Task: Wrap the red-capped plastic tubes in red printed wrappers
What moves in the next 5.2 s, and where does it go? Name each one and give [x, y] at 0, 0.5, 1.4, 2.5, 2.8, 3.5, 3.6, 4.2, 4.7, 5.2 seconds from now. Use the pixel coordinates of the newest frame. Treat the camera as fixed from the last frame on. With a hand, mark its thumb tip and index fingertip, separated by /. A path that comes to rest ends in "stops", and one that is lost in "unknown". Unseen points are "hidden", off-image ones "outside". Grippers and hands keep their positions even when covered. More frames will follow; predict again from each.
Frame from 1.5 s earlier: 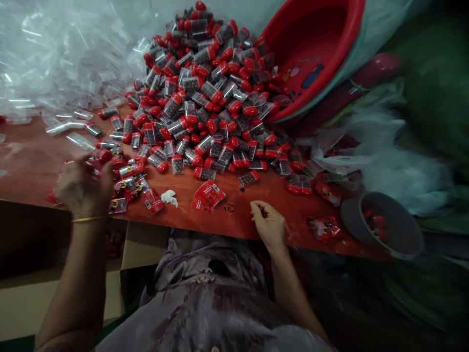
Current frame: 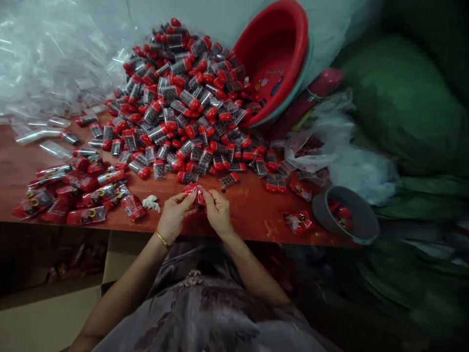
red-capped plastic tube: [229, 181] [228, 181] [231, 192] [237, 214] [231, 213] [231, 227] [230, 226] [219, 217] [222, 219] [214, 220]
red printed wrapper: [198, 195] [199, 195] [199, 197] [207, 205] [208, 205] [211, 211] [212, 211] [211, 204] [214, 205] [202, 204]
left hand: [198, 193]/[197, 193] [198, 188]/[195, 191] [198, 192]/[196, 196] [206, 198]/[204, 199] [208, 198]/[205, 199] [213, 206]/[211, 208] [213, 206]/[211, 207] [216, 208]/[214, 211] [219, 213]/[219, 217] [218, 206]/[220, 207]
right hand: [204, 192]/[204, 205] [231, 190]/[230, 178] [232, 198]/[229, 189] [243, 216]/[234, 209] [236, 219]/[228, 211] [237, 218]/[230, 238] [236, 217]/[229, 237] [228, 217]/[225, 233] [227, 218]/[222, 234] [219, 217]/[214, 232]

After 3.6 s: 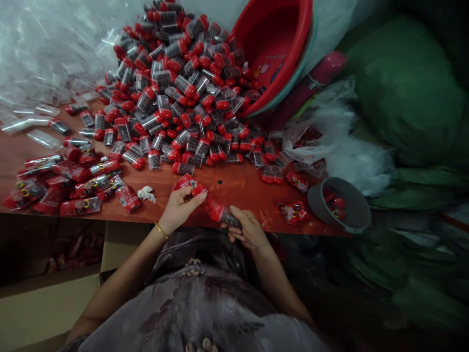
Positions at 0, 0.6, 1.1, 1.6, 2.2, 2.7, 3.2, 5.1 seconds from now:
red-capped plastic tube: [224, 215] [214, 206] [217, 208] [208, 209] [205, 204] [207, 200] [215, 197] hidden
red printed wrapper: [207, 200] [207, 193] [209, 195] [197, 193] [200, 191] [204, 190] [213, 193] hidden
left hand: [208, 195]/[206, 197] [211, 197]/[209, 201] [214, 202]/[214, 207] [212, 196]/[215, 197] [214, 198]/[217, 197] [223, 201]/[226, 198] [235, 207]/[238, 206] unknown
right hand: [231, 207]/[224, 226] [223, 206]/[220, 222] [221, 207]/[217, 223] [214, 206]/[209, 221] [215, 207]/[205, 220] unknown

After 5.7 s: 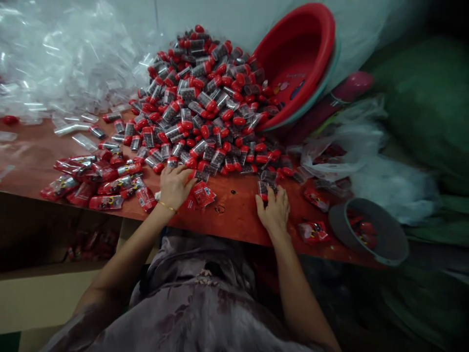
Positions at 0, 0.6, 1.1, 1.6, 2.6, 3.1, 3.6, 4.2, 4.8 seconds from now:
red-capped plastic tube: [199, 176] [205, 173] [220, 179] [226, 185] [230, 183] [230, 183] [231, 183] [230, 181] [228, 185]
red printed wrapper: hidden hidden hidden [197, 192] [200, 190] [206, 180] [191, 186] [198, 193] [219, 198]
left hand: [194, 178]/[191, 173] [201, 180]/[198, 168] [213, 197]/[211, 189] [195, 184]/[197, 183] [211, 194]/[209, 195] [208, 188]/[204, 194] [198, 183]/[197, 189] [201, 190]/[199, 195] [225, 189]/[222, 193]
right hand: [258, 196]/[267, 187] [253, 196]/[262, 186] [221, 184]/[217, 175] [225, 190]/[224, 182] [214, 193]/[212, 203] [218, 182]/[215, 194] [212, 178]/[217, 171] [214, 192]/[213, 189] [227, 191]/[234, 180]

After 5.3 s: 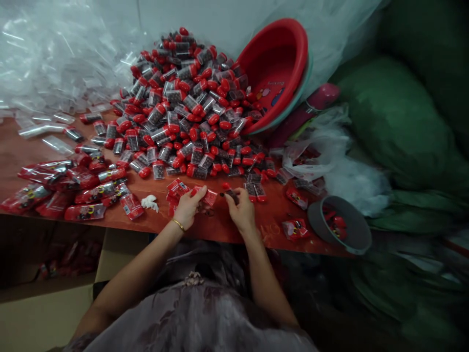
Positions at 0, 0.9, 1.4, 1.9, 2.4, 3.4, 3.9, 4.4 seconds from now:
red-capped plastic tube: [231, 194] [223, 218] [223, 210] [225, 212] [229, 207] [234, 201] [234, 201] [247, 211]
red printed wrapper: [206, 197] [209, 205] [209, 197] [211, 197] [217, 192] [223, 226] [213, 218] [206, 212]
left hand: [209, 186]/[206, 196] [215, 195]/[211, 204] [221, 200]/[216, 203] [224, 204]/[217, 207] [215, 195]/[216, 205] [216, 226]/[210, 235] [215, 213]/[209, 219] [202, 202]/[205, 211]
right hand: [226, 195]/[228, 190] [226, 223]/[218, 211] [227, 215]/[220, 200] [223, 216]/[223, 200] [227, 212]/[229, 201] [227, 219]/[225, 208] [231, 210]/[220, 207] [247, 208]/[235, 202]

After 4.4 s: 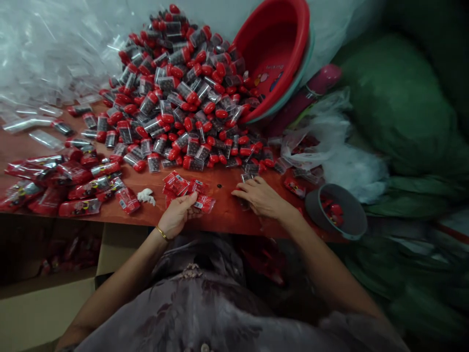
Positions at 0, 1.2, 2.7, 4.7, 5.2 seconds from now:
red-capped plastic tube: [244, 201] [224, 216] [215, 203] [22, 169] outside
red printed wrapper: [203, 203] [207, 204] [211, 199] [22, 169] outside
left hand: [198, 193]/[201, 203] [203, 199]/[201, 205] [217, 200]/[212, 200] [52, 161]/[36, 161] [187, 185]/[184, 176]
right hand: [245, 199]/[233, 194] [222, 226]/[225, 229] [212, 216]/[213, 213] [218, 210]/[216, 206] [211, 205]/[212, 198]

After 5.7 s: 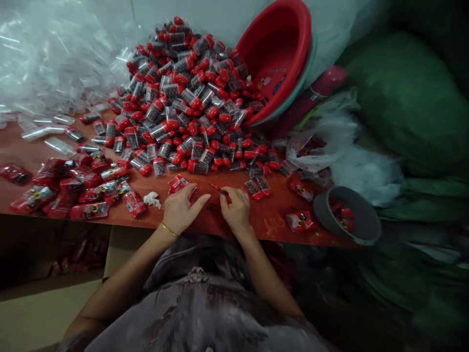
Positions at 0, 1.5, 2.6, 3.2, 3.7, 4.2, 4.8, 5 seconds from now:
red-capped plastic tube: [254, 190] [254, 190] [246, 203] [249, 218] [238, 229] [238, 227] [235, 217] [236, 215]
red printed wrapper: [213, 189] [221, 201] [216, 197] [216, 201] [221, 207] [225, 211] [224, 202] [222, 200]
left hand: [208, 195]/[200, 188] [224, 202]/[223, 209] [220, 197]/[214, 203] [221, 201]/[217, 204] [226, 208]/[223, 209] [230, 213]/[228, 210] [233, 214]/[228, 215] [235, 216]/[227, 216]
right hand: [223, 194]/[219, 190] [229, 201]/[227, 215] [255, 207]/[259, 203] [245, 223]/[245, 230] [239, 236]/[241, 243] [241, 233]/[242, 238] [236, 225]/[236, 234] [234, 222]/[235, 230]

